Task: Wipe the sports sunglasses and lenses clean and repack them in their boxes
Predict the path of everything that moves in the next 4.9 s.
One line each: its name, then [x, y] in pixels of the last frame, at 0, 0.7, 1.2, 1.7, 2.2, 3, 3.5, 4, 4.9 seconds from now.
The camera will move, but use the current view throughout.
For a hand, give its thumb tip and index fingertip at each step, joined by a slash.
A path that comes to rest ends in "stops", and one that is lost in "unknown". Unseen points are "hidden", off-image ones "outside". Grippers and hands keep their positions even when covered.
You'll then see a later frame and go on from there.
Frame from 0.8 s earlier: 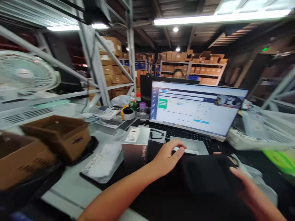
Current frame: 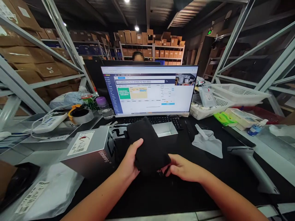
black zippered glasses case: [147, 146] [148, 145] [152, 147] [164, 162] [150, 145] [156, 172] [151, 173] [158, 169] [158, 169]
grey drawstring pouch: hidden hidden hidden hidden [151, 138] [153, 167] [158, 147] [168, 131] [139, 149]
left hand: [142, 138]/[149, 142] [145, 141]/[139, 134] [154, 148]/[130, 128] [163, 171]/[160, 144] [150, 143]/[146, 136] [159, 186]/[148, 190] [156, 177]/[152, 184] [149, 197]/[153, 184] [142, 153]/[138, 143]
right hand: [168, 170]/[157, 169] [164, 175]/[170, 191] [167, 162]/[173, 176] [159, 125]/[162, 137] [166, 152]/[156, 142] [168, 179]/[158, 161] [166, 146]/[164, 144] [179, 133]/[173, 127] [158, 150]/[152, 144]

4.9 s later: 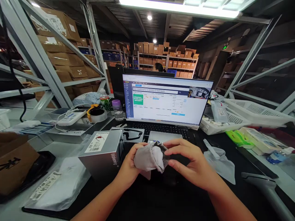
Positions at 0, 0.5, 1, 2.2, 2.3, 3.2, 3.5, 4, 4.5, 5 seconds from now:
grey drawstring pouch: [149, 158] [150, 158] [151, 159] [156, 163] [160, 159] [158, 152] [160, 158] stops
red sports sunglasses: hidden hidden hidden hidden hidden [204, 129] [198, 134] [174, 144] [151, 130] [150, 125]
left hand: [151, 162]/[148, 151] [151, 162]/[148, 150] [150, 164]/[147, 152] [153, 185]/[150, 155] [145, 173]/[146, 144] [136, 154]/[147, 147] [154, 155]/[153, 133] [171, 152]/[170, 150] [146, 132]/[145, 134] [145, 127]/[146, 129]
right hand: [169, 163]/[164, 156] [174, 148]/[172, 151] [165, 156]/[165, 160] [166, 162]/[165, 167] [174, 153]/[171, 150] [216, 123]/[215, 125] [205, 126]/[203, 126] [182, 157]/[182, 151] [187, 144]/[192, 146] [171, 148]/[167, 139]

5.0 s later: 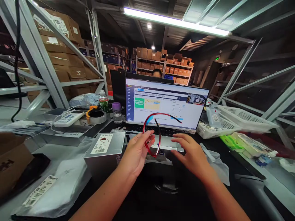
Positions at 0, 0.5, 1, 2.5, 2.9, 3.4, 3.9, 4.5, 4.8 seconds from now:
red sports sunglasses: [154, 128] [162, 134] [174, 144] [163, 144] [161, 140] [160, 140] [173, 137] [176, 140] [174, 147]
light grey cleaning cloth: [218, 167] [218, 167] [218, 167] [213, 164] [224, 160] [189, 143] [176, 152] [177, 156] [180, 153]
left hand: [150, 130]/[150, 131] [151, 130]/[157, 133] [167, 158]/[164, 129] [159, 147]/[161, 135] [158, 144]/[159, 132] [161, 144]/[160, 131] [163, 152]/[169, 134] [168, 155]/[169, 136] [167, 155]/[173, 137]
right hand: [173, 150]/[170, 142] [182, 142]/[176, 140] [194, 137]/[189, 136] [220, 161]/[225, 161] [227, 151]/[227, 153] [194, 146]/[190, 139] [164, 153]/[168, 148] [167, 153]/[176, 165] [179, 142]/[179, 144]

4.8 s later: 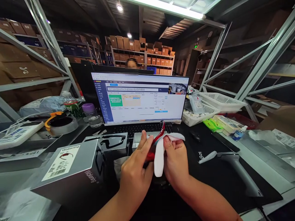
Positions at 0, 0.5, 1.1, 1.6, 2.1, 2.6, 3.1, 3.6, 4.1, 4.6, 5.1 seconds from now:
red sports sunglasses: [154, 147] [152, 146] [152, 141] [151, 145] [150, 156] [149, 160] [153, 166] [151, 168] [149, 179] [153, 158] [154, 161]
light grey cleaning cloth: [161, 152] [161, 149] [156, 152] [158, 150] [196, 129] [165, 156] [170, 166] [167, 171] [159, 168] [178, 156] [177, 151]
left hand: [148, 157]/[151, 137] [149, 154]/[149, 134] [149, 154]/[150, 135] [150, 155]/[152, 135] [135, 160]/[155, 141] [137, 157]/[146, 143] [144, 159]/[153, 151] [150, 163]/[156, 159] [146, 163]/[155, 159] [136, 158]/[144, 145] [135, 157]/[144, 146]
right hand: [159, 141]/[161, 143] [158, 136]/[158, 140] [157, 141]/[158, 147] [163, 133]/[164, 130] [189, 138]/[202, 140] [162, 159]/[179, 154] [169, 165]/[183, 154] [155, 173]/[173, 163] [154, 170]/[171, 166] [184, 160]/[193, 147] [182, 154]/[188, 146]

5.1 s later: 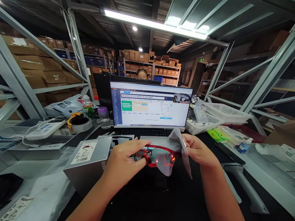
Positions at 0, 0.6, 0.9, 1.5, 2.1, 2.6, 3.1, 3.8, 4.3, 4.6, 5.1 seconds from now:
red sports sunglasses: [159, 157] [156, 160] [159, 160] [156, 156] [155, 155] [159, 158] [158, 164] [151, 158] [154, 163] stops
light grey cleaning cloth: [179, 150] [168, 158] [171, 159] [170, 154] [166, 152] [181, 134] [182, 137] [166, 154] [166, 165] [158, 169] [161, 169]
left hand: [144, 152]/[151, 143] [150, 157]/[157, 151] [152, 156]/[159, 152] [145, 151]/[152, 145] [148, 153]/[155, 149] [144, 155]/[153, 147] [144, 159]/[155, 151] [139, 154]/[151, 146] [145, 155]/[157, 150] [148, 158]/[161, 154] [145, 159]/[158, 156]
right hand: [183, 151]/[189, 148] [163, 163]/[178, 159] [166, 164]/[179, 157] [169, 157]/[180, 151] [160, 156]/[173, 153] [186, 125]/[190, 112] [180, 131]/[183, 117] [166, 156]/[170, 156] [164, 167]/[182, 164] [156, 163]/[171, 168] [157, 174]/[176, 170]

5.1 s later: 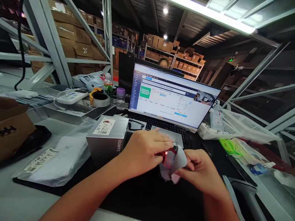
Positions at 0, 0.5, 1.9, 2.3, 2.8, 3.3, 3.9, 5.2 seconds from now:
red sports sunglasses: [168, 157] [168, 161] [180, 151] [188, 136] [177, 150] [185, 145] [181, 141] [175, 170]
light grey cleaning cloth: [176, 164] [179, 175] [195, 151] [181, 159] [196, 153] [183, 160] [179, 155] [185, 164]
left hand: [161, 150]/[176, 150] [163, 153]/[176, 154] [170, 154]/[182, 151] [169, 150]/[179, 148] [172, 149]/[177, 147] [167, 150]/[173, 147] [169, 150]/[172, 146] [170, 162]/[171, 165]
right hand: [170, 168]/[192, 170] [175, 176]/[198, 177] [198, 137]/[207, 153] [182, 146]/[192, 157] [205, 135]/[206, 146] [173, 155]/[174, 156] [167, 153]/[170, 154] [182, 172]/[193, 169]

